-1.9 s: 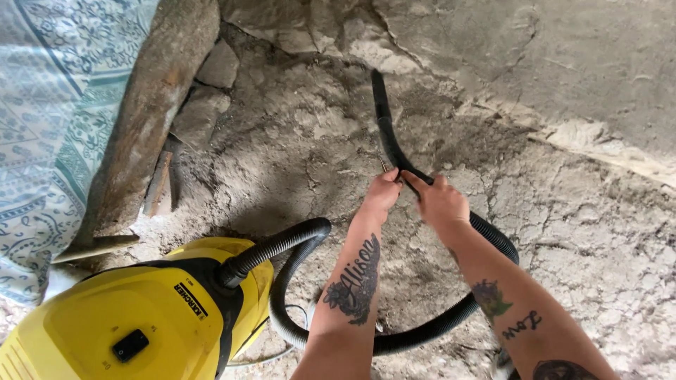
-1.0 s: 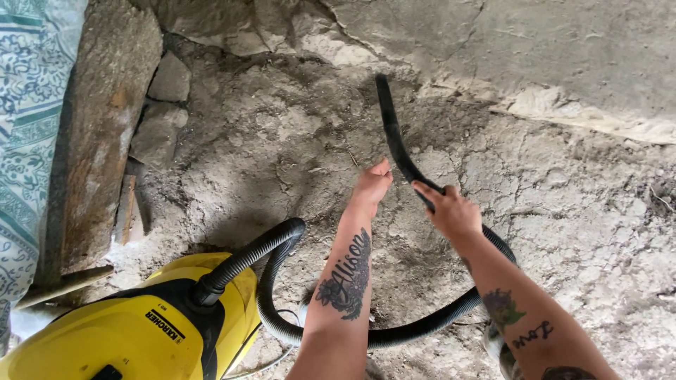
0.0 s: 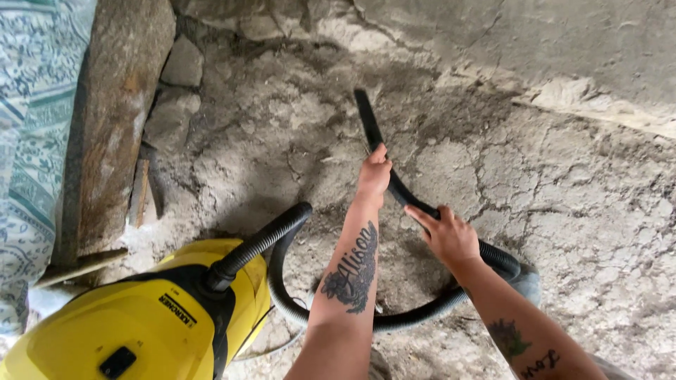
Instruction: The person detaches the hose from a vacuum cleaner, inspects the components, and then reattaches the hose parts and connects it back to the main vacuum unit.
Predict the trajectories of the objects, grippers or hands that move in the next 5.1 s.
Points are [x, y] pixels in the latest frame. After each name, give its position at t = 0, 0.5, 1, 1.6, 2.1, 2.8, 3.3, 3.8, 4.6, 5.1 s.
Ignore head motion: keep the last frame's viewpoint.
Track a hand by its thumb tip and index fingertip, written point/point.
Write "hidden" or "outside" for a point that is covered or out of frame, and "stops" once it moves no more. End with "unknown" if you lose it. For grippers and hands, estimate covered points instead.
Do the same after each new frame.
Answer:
black vacuum hose with crevice nozzle: [399, 190] [395, 182] [394, 175] [398, 171] [400, 165] [441, 165] [417, 181] [386, 234] [319, 223] [302, 205]
left hand: [388, 162]/[382, 146] [389, 162]/[368, 149] [389, 162]/[370, 150] [391, 161]/[375, 148] [407, 166]/[388, 150] [443, 176]/[427, 161] [420, 188]/[403, 175] [386, 251]/[371, 226] [367, 255]/[346, 215] [343, 233]/[324, 199]
right hand: [422, 228]/[405, 207] [405, 218]/[396, 192] [401, 204]/[391, 178] [405, 201]/[395, 173] [417, 211]/[409, 178] [457, 210]/[453, 177] [436, 228]/[428, 195] [413, 270]/[393, 240] [369, 268]/[377, 259] [348, 252]/[360, 237]

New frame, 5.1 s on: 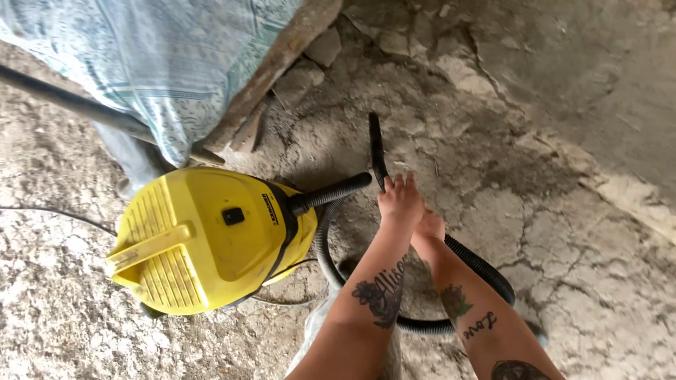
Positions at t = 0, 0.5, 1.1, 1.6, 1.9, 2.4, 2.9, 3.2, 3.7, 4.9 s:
black vacuum hose with crevice nozzle: [380, 174] [373, 171] [361, 166] [368, 158] [373, 158] [397, 152] [395, 155] [407, 157] [409, 167] [438, 152]
left hand: [415, 199]/[409, 169] [412, 198]/[400, 171] [403, 181]/[389, 161] [391, 188]/[374, 161] [389, 188]/[380, 161] [406, 160]/[387, 148] [405, 162]/[387, 161] [414, 163]/[398, 162] [411, 174]/[399, 175] [444, 159]/[426, 151]
right hand: [401, 224]/[413, 219] [393, 217]/[397, 200] [392, 195]/[388, 173] [392, 187]/[400, 168] [396, 188]/[388, 163] [415, 183]/[413, 158] [426, 192]/[418, 169] [431, 196]/[425, 169] [423, 208]/[430, 191] [449, 196]/[451, 162]

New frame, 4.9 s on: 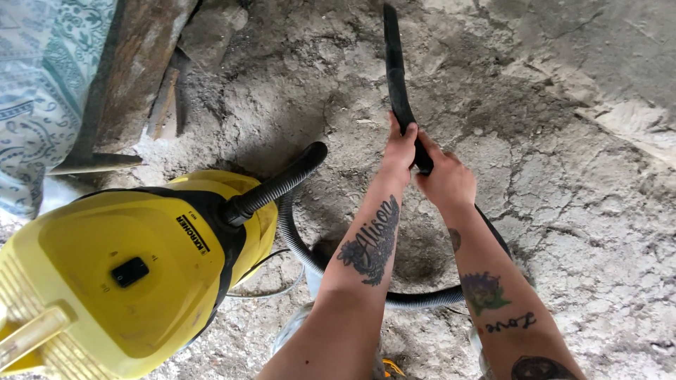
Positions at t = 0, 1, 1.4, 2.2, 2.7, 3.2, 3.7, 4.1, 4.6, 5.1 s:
black vacuum hose with crevice nozzle: [405, 116] [408, 107] [417, 100] [363, 77] [319, 61] [310, 81] [299, 106] [291, 121] [287, 125] [285, 136]
left hand: [413, 124]/[389, 112] [413, 125]/[396, 112] [421, 121]/[414, 108] [374, 100]/[365, 89] [333, 94]/[334, 84] [326, 100]/[323, 93] [321, 127]/[334, 109] [309, 138]/[323, 118] [306, 138]/[323, 116] [320, 143]/[327, 123]
right hand: [422, 175]/[421, 129] [418, 145]/[420, 108] [429, 136]/[430, 95] [382, 99]/[372, 71] [335, 75]/[322, 51] [328, 93]/[316, 77] [329, 128]/[306, 112] [322, 136]/[302, 125] [317, 138]/[298, 125] [320, 147]/[296, 137]

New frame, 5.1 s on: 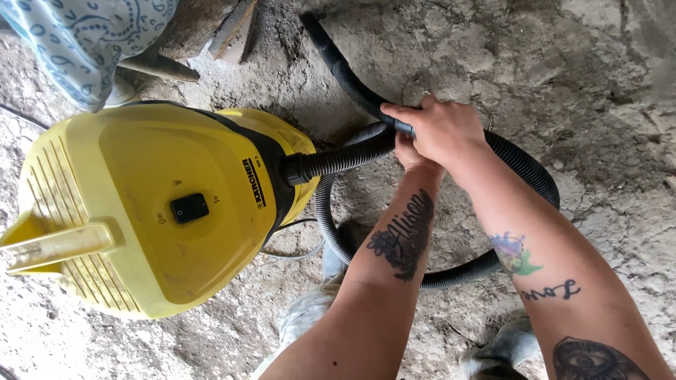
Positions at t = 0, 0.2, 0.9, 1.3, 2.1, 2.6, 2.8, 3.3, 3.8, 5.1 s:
black vacuum hose with crevice nozzle: [371, 102] [364, 105] [356, 116] [353, 109] [371, 127] [366, 117] [366, 117] [374, 111] [376, 124] [404, 102]
left hand: [400, 122]/[416, 103] [395, 118]/[401, 99] [326, 93]/[331, 94] [324, 84]/[330, 86] [340, 99]/[299, 97] [344, 92]/[310, 90] [351, 93]/[316, 89] [356, 87]/[326, 89] [355, 94]/[330, 96] [399, 81]/[369, 76]
right hand: [412, 129]/[388, 108] [410, 125]/[378, 110] [380, 138]/[356, 115] [377, 130]/[349, 105] [393, 138]/[366, 122] [403, 134]/[364, 116] [397, 128]/[365, 116] [428, 120]/[383, 112] [414, 134]/[378, 126] [438, 138]/[410, 104]

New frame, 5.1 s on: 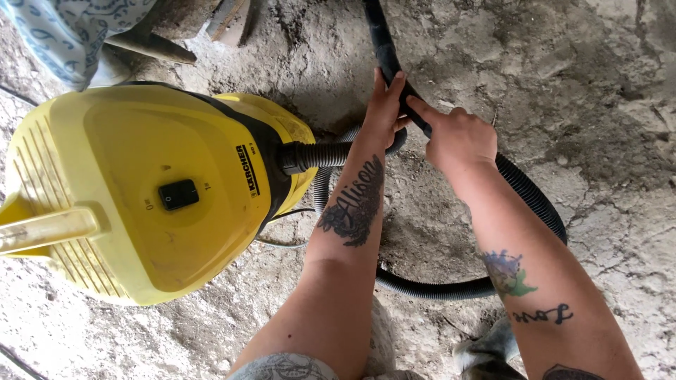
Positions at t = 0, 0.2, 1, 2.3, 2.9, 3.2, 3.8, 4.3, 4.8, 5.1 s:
black vacuum hose with crevice nozzle: [406, 97] [414, 92] [407, 138] [458, 203] [460, 176] [453, 163] [462, 142] [434, 133] [433, 130] [429, 128]
left hand: [401, 75]/[371, 69] [405, 74]/[380, 66] [376, 184]/[391, 155] [391, 160]/[390, 144] [394, 156]/[390, 143] [393, 151]/[390, 140] [393, 152]/[389, 144] [394, 154]/[391, 149] [391, 158]/[389, 150] [388, 163]/[387, 154]
right hand: [440, 136]/[412, 100] [449, 136]/[423, 97] [466, 149]/[418, 147] [488, 243]/[474, 211] [475, 218]/[472, 180] [470, 202]/[465, 165] [472, 187]/[476, 145] [453, 177]/[447, 133] [461, 172]/[446, 132] [454, 169]/[442, 129]

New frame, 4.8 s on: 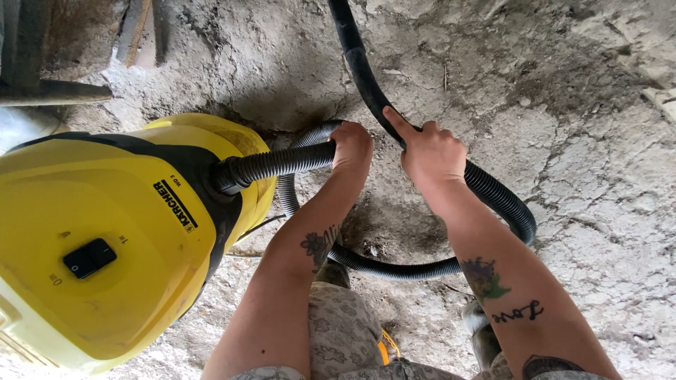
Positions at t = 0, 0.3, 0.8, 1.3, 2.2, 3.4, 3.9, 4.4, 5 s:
black vacuum hose with crevice nozzle: [380, 108] [375, 107] [363, 87] [407, 99] [459, 141] [479, 120] [478, 81] [448, 133] [437, 149]
left hand: [349, 145]/[344, 137] [347, 151]/[344, 142] [349, 149]/[343, 136] [345, 146]/[342, 143] [491, 241]/[502, 194] [504, 253]/[509, 200] [508, 256]/[513, 198] [475, 248]/[479, 191] [479, 254]/[485, 199]
right hand: [415, 147]/[389, 109] [406, 147]/[382, 107] [404, 124]/[375, 90] [428, 145]/[418, 99] [483, 191]/[472, 140] [470, 177]/[493, 123] [485, 139]/[486, 82] [455, 178]/[461, 138] [452, 224]/[457, 185]

